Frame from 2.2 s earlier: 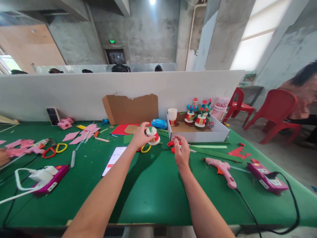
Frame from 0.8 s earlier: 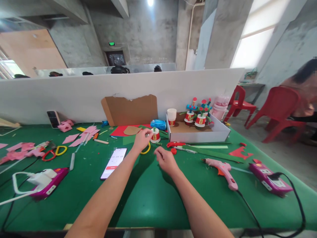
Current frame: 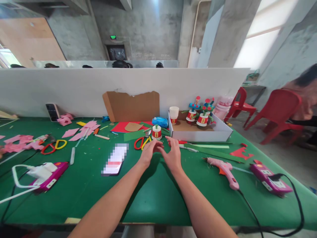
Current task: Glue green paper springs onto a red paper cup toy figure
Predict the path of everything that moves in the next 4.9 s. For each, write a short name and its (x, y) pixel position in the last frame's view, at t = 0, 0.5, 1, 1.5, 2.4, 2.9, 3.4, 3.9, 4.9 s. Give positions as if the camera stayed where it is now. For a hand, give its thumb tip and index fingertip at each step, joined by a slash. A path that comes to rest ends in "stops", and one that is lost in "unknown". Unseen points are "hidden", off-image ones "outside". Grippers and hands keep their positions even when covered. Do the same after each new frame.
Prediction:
small rounded brown cardboard piece: (132, 127) (132, 127) (132, 127) (132, 127) hidden hidden (126, 114) (127, 107) (134, 101)
left hand: (158, 138)/(164, 145) (160, 140)/(166, 150) (163, 143)/(167, 151) (165, 146)/(166, 154) (130, 119)/(131, 120) unknown
right hand: (159, 147)/(162, 139) (163, 152)/(155, 146) (162, 153)/(157, 150) (161, 153)/(158, 151) (160, 151)/(153, 147) (158, 156)/(149, 154) (159, 155)/(150, 153) (161, 154)/(152, 152) (156, 159)/(147, 159)

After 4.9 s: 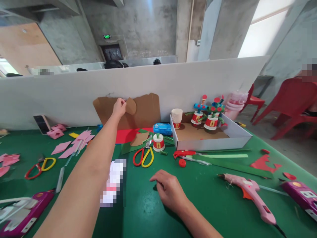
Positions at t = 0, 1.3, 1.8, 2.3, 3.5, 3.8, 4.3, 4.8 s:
small rounded brown cardboard piece: (130, 106) hidden (119, 139) stops
larger brown cardboard piece: (140, 139) (137, 141) (157, 185) (190, 165) (204, 167) (206, 164) (196, 168) (197, 166)
scissors with yellow and red handles: (145, 155) (145, 155) (145, 155) (147, 156) (158, 186) (165, 175) (165, 177) (167, 176)
left hand: (125, 103)/(125, 104) (138, 129)/(136, 129) (144, 148)/(139, 149) (144, 158)/(142, 154) (171, 192)/(162, 186) (170, 177)/(168, 171) (161, 184)/(166, 166) (163, 183)/(166, 167)
right hand: (160, 182)/(148, 183) (160, 181)/(149, 181) (174, 163)/(165, 157) (179, 152)/(183, 154) (188, 151)/(190, 153) (191, 150)/(193, 153) (180, 156)/(182, 154) (183, 156)/(187, 150)

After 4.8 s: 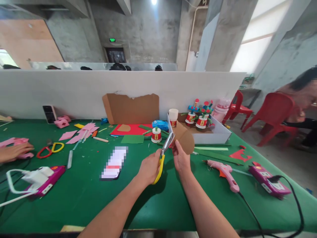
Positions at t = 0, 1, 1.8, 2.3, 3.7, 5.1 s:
larger brown cardboard piece: (183, 138) (179, 139) (180, 139) (180, 139) (170, 144) (160, 145)
scissors with yellow and red handles: (162, 159) (161, 158) (162, 157) (162, 158) (157, 156) (143, 149)
left hand: (158, 163)/(162, 152) (158, 162)/(161, 150) (158, 163)/(160, 151) (160, 163)/(162, 156) (156, 155)/(156, 152) (152, 146)/(149, 140)
right hand: (175, 141)/(179, 138) (172, 142)/(175, 140) (172, 142)/(174, 140) (172, 142)/(175, 139) (162, 147)/(166, 145) (162, 150)/(163, 149)

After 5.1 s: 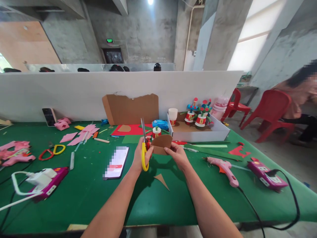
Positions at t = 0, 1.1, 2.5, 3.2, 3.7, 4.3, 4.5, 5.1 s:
larger brown cardboard piece: (161, 143) (178, 133) (175, 133) (166, 138) (167, 138) (167, 138) (165, 139) (164, 139)
scissors with yellow and red handles: (145, 148) (160, 159) (161, 160) (158, 158) stops
left hand: (154, 145)/(150, 139) (156, 160)/(159, 155) (158, 161)/(160, 157) (156, 155)/(156, 155) (156, 157)/(157, 154) (158, 156)/(157, 156) (156, 156)/(156, 155) (155, 157)/(156, 155)
right hand: (163, 148)/(165, 147) (178, 138)/(177, 139) (176, 138)/(176, 142) (166, 143)/(168, 146) (167, 143)/(168, 146) (167, 144)/(167, 146) (165, 145)/(166, 147) (164, 145)/(165, 147)

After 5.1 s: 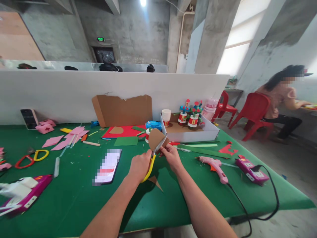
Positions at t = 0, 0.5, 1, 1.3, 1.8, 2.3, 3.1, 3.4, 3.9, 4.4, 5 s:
larger brown cardboard piece: (158, 139) (159, 139) (169, 140) (175, 138) (172, 139) (175, 138) (172, 134) (173, 137) (173, 135) (171, 135) (170, 136)
scissors with yellow and red handles: (153, 159) (153, 159) (152, 155) (151, 157) (154, 160) (157, 154) (154, 151) (153, 154) stops
left hand: (148, 158)/(150, 157) (150, 158)/(152, 156) (150, 155)/(151, 149) (149, 155)/(150, 149) (151, 156)/(153, 153) (156, 152)/(156, 149) (151, 152)/(152, 148) (151, 153)/(152, 149) stops
right hand: (158, 146)/(159, 148) (160, 145)/(160, 147) (166, 141)/(166, 142) (173, 138)/(173, 138) (169, 139)/(168, 139) (173, 138)/(172, 138) (168, 132)/(171, 134) (168, 137)/(170, 136) (167, 137)/(168, 136) (165, 138)/(165, 137) (164, 139)/(165, 137)

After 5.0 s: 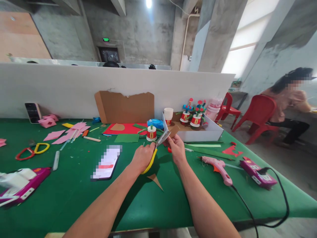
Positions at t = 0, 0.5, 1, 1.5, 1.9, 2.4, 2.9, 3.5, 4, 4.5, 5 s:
larger brown cardboard piece: (172, 133) (172, 133) (168, 134) (169, 134) (170, 132) (168, 134) (168, 135) (167, 135) (167, 135) (165, 137) (164, 136)
right hand: (166, 136)/(167, 134) (165, 136)/(166, 135) (161, 139)/(163, 137) (162, 138)/(164, 137) (167, 134)/(167, 139) (165, 136)/(167, 143) (166, 135)/(167, 142) (164, 137)/(164, 143) (164, 136)/(165, 143) (161, 139)/(163, 145) (161, 138)/(164, 145)

